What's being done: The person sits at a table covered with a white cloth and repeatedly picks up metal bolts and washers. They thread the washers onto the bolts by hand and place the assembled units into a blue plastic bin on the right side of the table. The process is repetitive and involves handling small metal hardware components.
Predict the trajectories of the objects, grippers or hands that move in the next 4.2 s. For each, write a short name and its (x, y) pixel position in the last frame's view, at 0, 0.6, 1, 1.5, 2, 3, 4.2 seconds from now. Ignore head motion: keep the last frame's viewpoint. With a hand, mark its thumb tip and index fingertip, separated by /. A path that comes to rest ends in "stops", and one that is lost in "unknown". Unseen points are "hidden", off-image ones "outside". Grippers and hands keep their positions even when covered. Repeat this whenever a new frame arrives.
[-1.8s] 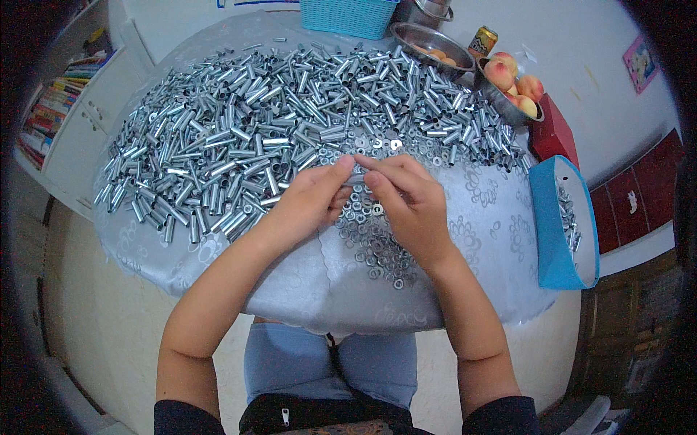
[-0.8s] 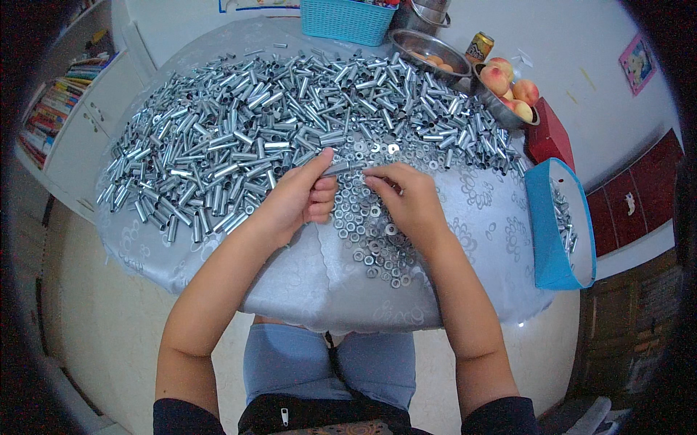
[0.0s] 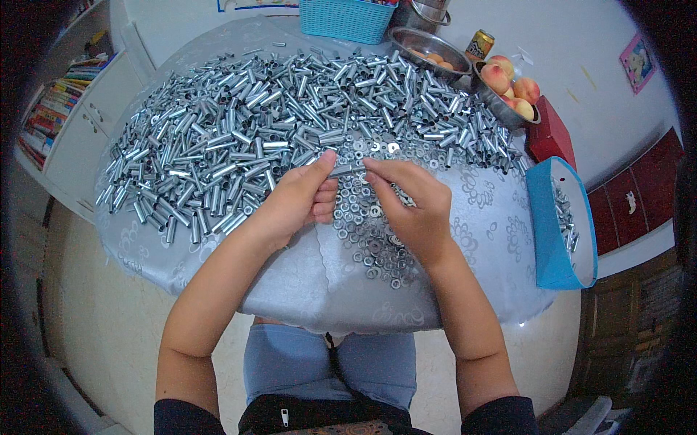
right hand: (375, 178)/(372, 163) (365, 183)/(358, 169) (367, 188)/(362, 175) (355, 199)/(353, 188) (365, 204)/(365, 193) (378, 173)/(379, 157) (367, 187)/(365, 166)

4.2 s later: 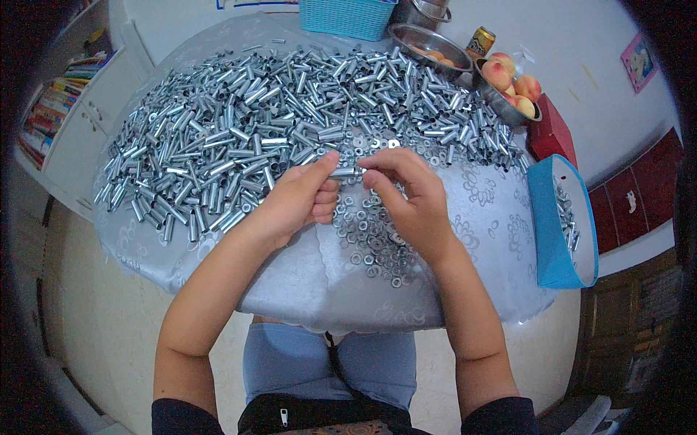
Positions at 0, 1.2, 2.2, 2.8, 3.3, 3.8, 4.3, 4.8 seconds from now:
metal bolt with sleeve: (342, 172) (346, 174) (350, 183) (350, 187) (355, 192) (358, 192) (428, 138) hidden
left hand: (335, 151)/(321, 188) (336, 152)/(330, 189) (344, 159)/(335, 193) (346, 162)/(336, 197) (347, 165)/(338, 198) (354, 186)/(333, 202) (334, 180)/(327, 182) (335, 179)/(328, 184)
right hand: (367, 184)/(366, 162) (363, 188)/(365, 173) (364, 193)/(370, 182) (364, 196)/(373, 188) (362, 199)/(366, 197) (358, 183)/(367, 208) (450, 134)/(442, 176) (554, 149)/(542, 134)

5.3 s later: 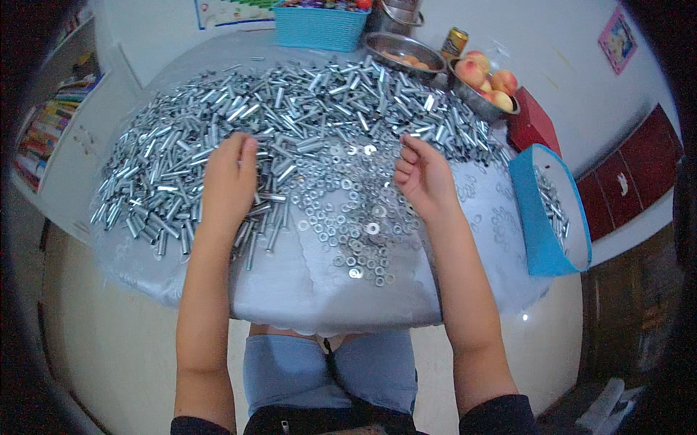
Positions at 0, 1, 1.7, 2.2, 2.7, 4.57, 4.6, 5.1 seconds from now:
metal bolt: hidden (305, 153) (344, 165) (338, 171) (333, 179) (356, 169) stops
left hand: (250, 142)/(248, 142) (291, 159)/(289, 156) (302, 147)/(294, 124) (322, 180)/(324, 144) (334, 188)/(332, 158) (316, 149)/(317, 157) stops
right hand: (408, 136)/(403, 140) (301, 228)/(300, 221) (366, 166)/(359, 160) (354, 172)/(351, 166) (343, 180)/(343, 168) (370, 177)/(368, 175) (369, 177)/(366, 174) (358, 181)/(352, 175)

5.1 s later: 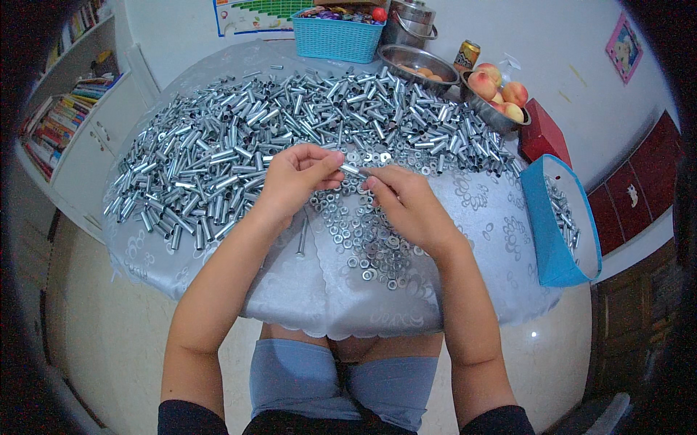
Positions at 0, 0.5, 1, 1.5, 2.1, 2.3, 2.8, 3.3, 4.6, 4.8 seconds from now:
metal bolt: (367, 174) (362, 171) (352, 179) (333, 166) (340, 170) (342, 170) (347, 173) (348, 175) (332, 165) (336, 167)
metal sleeve tube: (350, 169) (347, 165) (349, 179) (331, 167) (337, 171) (338, 172) (342, 174) (344, 176) (331, 166) (334, 168)
metal washer: hidden hidden hidden hidden (362, 191) (362, 186) (360, 169) (360, 170) hidden hidden
left hand: (337, 154)/(337, 159) (333, 150)/(334, 155) (346, 157)/(342, 180) (331, 143)/(315, 180) (337, 149)/(325, 183) (340, 153)/(324, 182) (339, 154)/(334, 189) (343, 156)/(333, 188) (332, 147)/(316, 177) (332, 147)/(324, 180)
right hand: (374, 184)/(368, 179) (371, 184)/(371, 186) (366, 183)/(373, 199) (388, 177)/(389, 174) (368, 194)/(367, 186) (371, 192)/(371, 185) (368, 175)/(366, 165) (374, 178)/(367, 165) (368, 190)/(365, 176) (347, 199)/(341, 188)

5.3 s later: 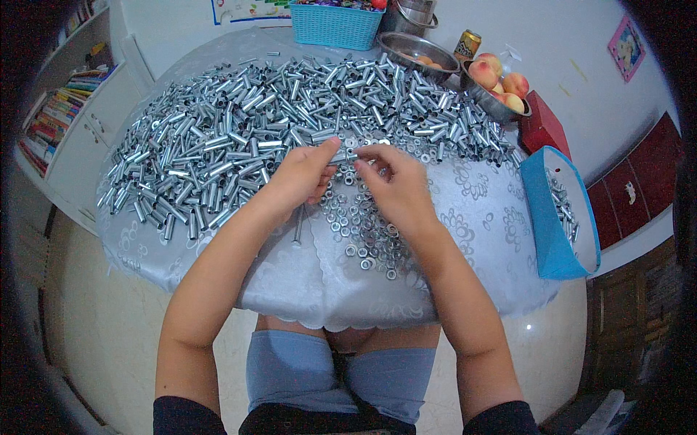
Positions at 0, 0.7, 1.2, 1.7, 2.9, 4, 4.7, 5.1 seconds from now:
metal bolt: (343, 158) (343, 158) (341, 159) (343, 164) (346, 164) (346, 166) (347, 170) (342, 172)
left hand: (337, 137)/(324, 171) (335, 135)/(327, 173) (338, 136)/(324, 173) (341, 141)/(325, 174) (341, 136)/(334, 182) (345, 139)/(331, 187) (348, 144)/(335, 194) (345, 144)/(328, 194)
right hand: (362, 167)/(361, 156) (367, 163)/(367, 147) (364, 166)/(362, 150) (364, 175)/(366, 160) (354, 175)/(363, 160) (360, 169)/(364, 169) (358, 167)/(370, 181) (353, 180)/(366, 186)

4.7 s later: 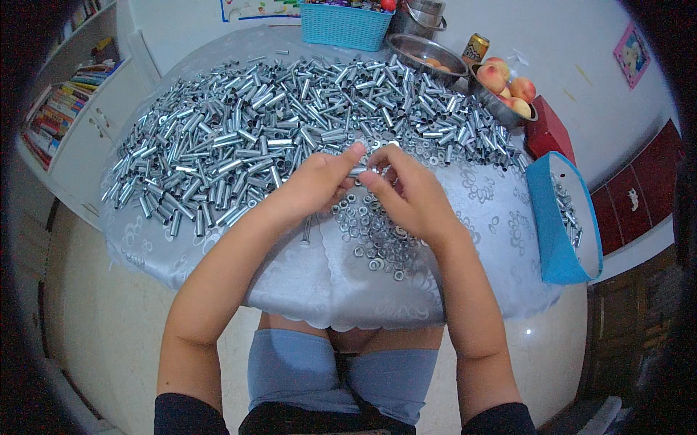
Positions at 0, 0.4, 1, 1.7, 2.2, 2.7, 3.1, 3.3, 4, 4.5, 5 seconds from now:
left hand: (360, 145)/(345, 194) (357, 145)/(338, 194) (355, 148)/(340, 180) (348, 151)/(335, 188) (348, 157)/(336, 187) (341, 145)/(329, 186) (343, 168)/(329, 179) (340, 166)/(328, 172) (342, 143)/(332, 143) (277, 133)/(277, 129) (282, 151)/(285, 149)
right hand: (370, 168)/(381, 182) (364, 181)/(376, 187) (366, 172)/(381, 187) (362, 170)/(373, 179) (365, 173)/(376, 183) (360, 173)/(368, 183) (363, 162)/(389, 197) (365, 157)/(387, 196) (544, 158)/(529, 147) (471, 132)/(466, 136) (416, 137)/(409, 144)

